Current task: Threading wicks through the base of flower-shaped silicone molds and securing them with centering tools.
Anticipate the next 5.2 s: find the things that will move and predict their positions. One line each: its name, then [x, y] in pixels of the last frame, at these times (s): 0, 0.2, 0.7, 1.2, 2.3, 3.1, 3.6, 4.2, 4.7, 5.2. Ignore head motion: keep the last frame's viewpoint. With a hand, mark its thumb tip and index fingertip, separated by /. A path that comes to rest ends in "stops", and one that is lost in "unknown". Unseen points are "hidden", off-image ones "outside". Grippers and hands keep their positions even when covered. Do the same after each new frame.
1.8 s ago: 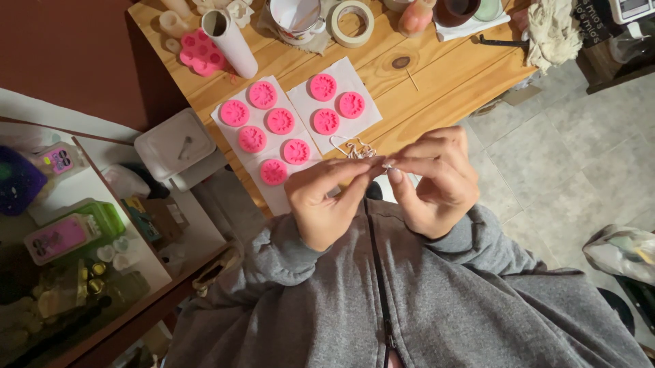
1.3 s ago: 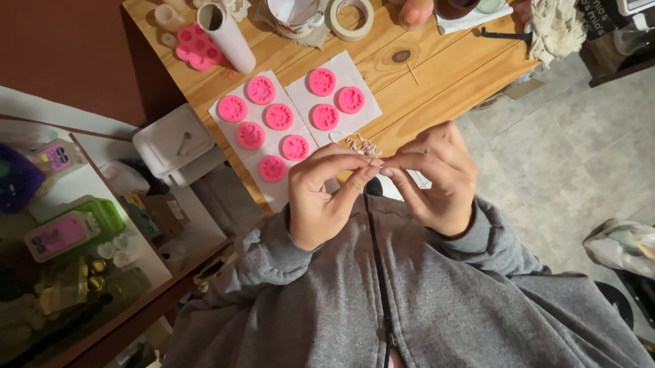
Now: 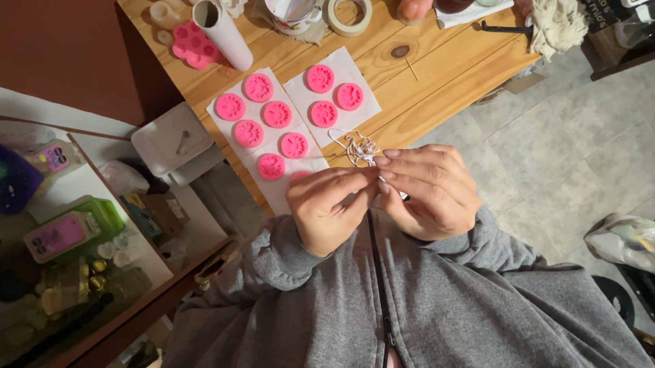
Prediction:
tangled white wick string: [359, 148] [359, 149] [359, 148] [356, 151] [351, 151] [394, 176] [393, 174] [391, 166] [390, 165] [382, 162]
left hand: [378, 169]/[375, 180] [378, 167]/[373, 184] [373, 167]/[376, 186] [375, 171]/[374, 188] [361, 169]/[374, 185] [384, 182]/[397, 163] [384, 180]/[396, 165] [381, 163]/[389, 149] [389, 173]/[394, 157] [383, 169]/[384, 148]
right hand: [382, 177]/[380, 174] [382, 177]/[381, 174] [382, 177]/[381, 172] [386, 178]/[387, 175] [380, 172]/[377, 169] [391, 174]/[400, 171] [387, 178]/[394, 173] [385, 173]/[411, 161] [392, 172]/[431, 165] [398, 165]/[440, 165]

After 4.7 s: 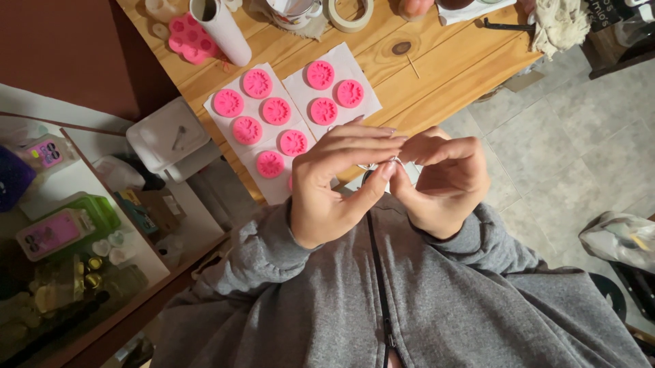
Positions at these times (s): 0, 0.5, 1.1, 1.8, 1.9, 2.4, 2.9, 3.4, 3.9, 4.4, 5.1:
round pink silicone flower mold: [227, 103] [227, 103] [227, 103] [227, 103] [227, 103] [227, 103] [230, 107] [293, 150] [314, 158] [317, 158] [359, 160]
tangled white wick string: [393, 160] [385, 158] [361, 141] [357, 159] [355, 162] [335, 162] [350, 148] [350, 141] [351, 133] [354, 133] [352, 117]
thin metal needle: hidden hidden hidden [394, 172] [393, 174] [360, 165] [368, 168] [362, 168] [346, 176] [352, 176] [374, 174]
left hand: [392, 169]/[397, 152] [385, 164]/[388, 143] [398, 160]/[405, 163] [364, 195]/[360, 195] [339, 196]/[337, 196] [242, 134]/[217, 122] [246, 110]/[218, 94] [272, 153]/[290, 132] [293, 162]/[317, 136] [296, 164]/[321, 136] [335, 170]/[350, 138]
right hand: [395, 167]/[434, 161] [401, 160]/[443, 160] [414, 149]/[382, 145] [425, 147]/[427, 144] [416, 151]/[419, 149] [381, 153]/[383, 147] [386, 163]/[386, 156] [368, 178]/[376, 173] [363, 181]/[368, 185] [365, 180]/[372, 185] [376, 176]/[376, 171]

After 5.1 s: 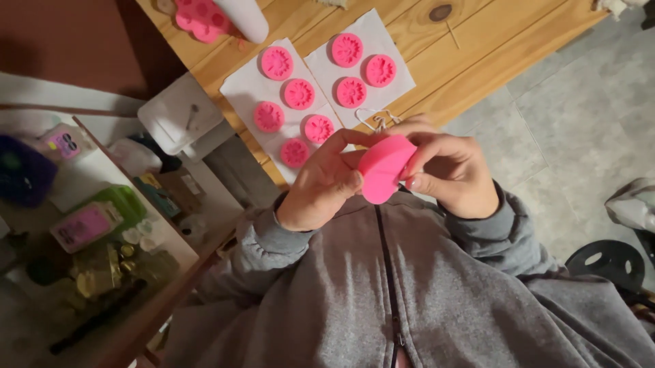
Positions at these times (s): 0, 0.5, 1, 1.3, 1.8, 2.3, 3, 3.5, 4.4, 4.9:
round pink silicone flower mold: [386, 169] [404, 141] [399, 152] [396, 149] [395, 148] [400, 142] [398, 141] [366, 160] [364, 157] [345, 178]
tangled white wick string: [379, 120] [369, 116] [370, 122] [367, 121] [365, 119] [364, 119] [362, 118] [349, 127] [350, 125] [389, 143]
thin metal needle: [402, 183] [414, 153] hidden hidden hidden hidden hidden hidden hidden hidden
left hand: [359, 177]/[374, 138] [393, 167]/[380, 150] [374, 167]/[372, 152] [370, 159]/[372, 155] [357, 147]/[360, 152] [375, 170]/[351, 141] [355, 158]/[339, 153] [348, 178]/[320, 154] [250, 163]/[277, 172] [334, 197]/[325, 179]
right hand: [405, 185]/[403, 179] [407, 162]/[416, 154] [403, 178]/[412, 171] [399, 177]/[407, 167] [399, 172]/[409, 164] [402, 164]/[414, 157] [403, 161]/[413, 155] [375, 177]/[387, 168] [374, 175]/[382, 167] [405, 189]/[416, 185]

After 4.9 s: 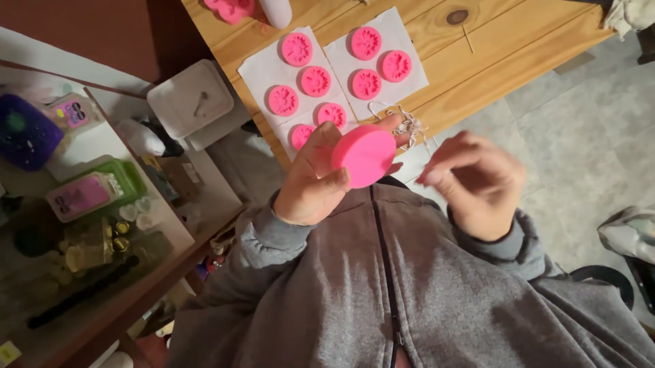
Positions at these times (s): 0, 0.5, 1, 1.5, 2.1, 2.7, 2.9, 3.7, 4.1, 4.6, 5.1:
round pink silicone flower mold: [363, 156] [360, 162] [362, 166] [386, 182] [393, 168] [388, 145] [386, 137] [396, 148] [390, 156] [389, 161] [400, 177]
tangled white wick string: [407, 129] [405, 126] [407, 125] [404, 123] [401, 123] [404, 115] [408, 113] [398, 114] [397, 119] [401, 123] [401, 126]
thin metal needle: hidden [397, 190] [394, 193] [379, 182] hidden hidden hidden [314, 128] [357, 142] [368, 155] [371, 164]
left hand: [352, 172]/[344, 156] [347, 184]/[336, 170] [353, 186]/[342, 170] [389, 234]/[369, 144] [384, 173]/[390, 164] [378, 155]/[385, 155] [365, 155]/[373, 156] [304, 122]/[307, 116] [362, 149]/[366, 150] [367, 159]/[367, 157] [371, 174]/[373, 176]
right hand: [420, 176]/[431, 173] [401, 201]/[417, 204] [405, 201]/[418, 210] [406, 194]/[416, 190] [410, 175]/[401, 164] [400, 144]/[399, 157] [397, 144]/[400, 153] [406, 143]/[408, 151] [399, 154]/[402, 157] [421, 146]/[403, 159] [419, 179]/[412, 170]

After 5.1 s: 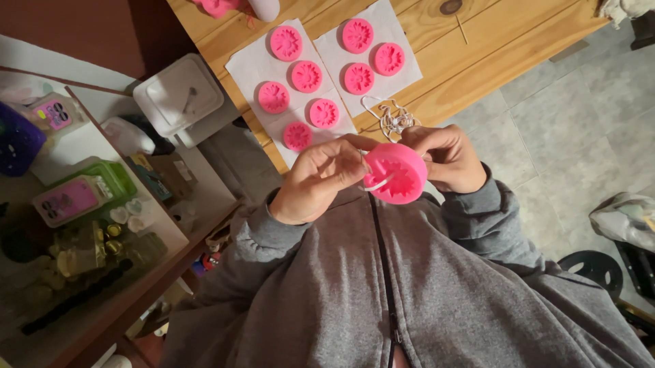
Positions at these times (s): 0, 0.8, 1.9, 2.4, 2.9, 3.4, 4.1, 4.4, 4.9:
round pink silicone flower mold: [394, 173] [387, 139] [384, 121] [380, 119] [385, 114] [392, 116] [391, 121] [389, 127] [392, 139]
tangled white wick string: [394, 120] [390, 109] [412, 138] [406, 149] [388, 119] [396, 121] [385, 114] [380, 111] [370, 105]
thin metal needle: [364, 160] [366, 140] hidden hidden hidden hidden hidden hidden hidden
left hand: [364, 171]/[367, 172] [372, 149]/[370, 143] [395, 140]/[375, 131] [390, 127]/[372, 126] [402, 134]/[373, 122] [359, 129]/[352, 131] [386, 143]/[381, 138] [387, 150]/[387, 128] [398, 160]/[390, 153]
right hand: [414, 174]/[406, 165] [414, 158]/[400, 130] [394, 141]/[403, 118] [383, 150]/[399, 125] [386, 145]/[401, 120] [404, 144]/[414, 118] [393, 147]/[412, 122] [394, 144]/[408, 126] [446, 173]/[412, 118]

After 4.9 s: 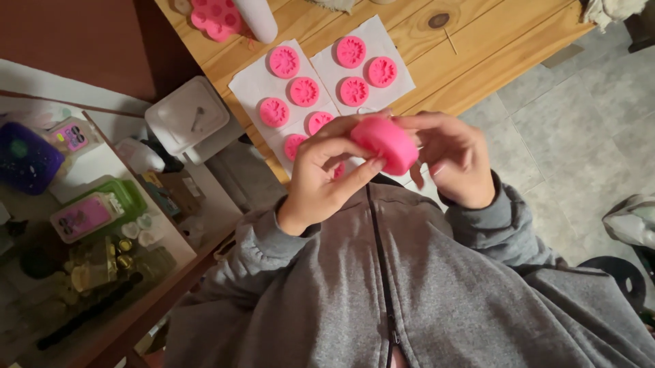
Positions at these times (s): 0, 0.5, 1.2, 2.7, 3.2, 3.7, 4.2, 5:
round pink silicone flower mold: [385, 144] [394, 152] [389, 158] [381, 148] [378, 142] [374, 140] [381, 148] [368, 139]
tangled white wick string: [362, 112] [383, 115] [381, 116] [385, 110] [390, 110] [391, 111] [371, 109] [404, 126]
left hand: [391, 164]/[383, 158] [383, 176]/[382, 171] [369, 161]/[353, 110] [380, 153]/[383, 146] [376, 142]/[380, 139] [375, 140]/[378, 133] [387, 183]/[377, 127] [374, 177]/[359, 101]
right hand: [438, 175]/[404, 124] [403, 153]/[402, 151] [396, 156]/[401, 159] [394, 143]/[398, 149] [399, 134]/[398, 138] [387, 145]/[378, 137] [392, 157]/[395, 158] [438, 99]/[426, 89]

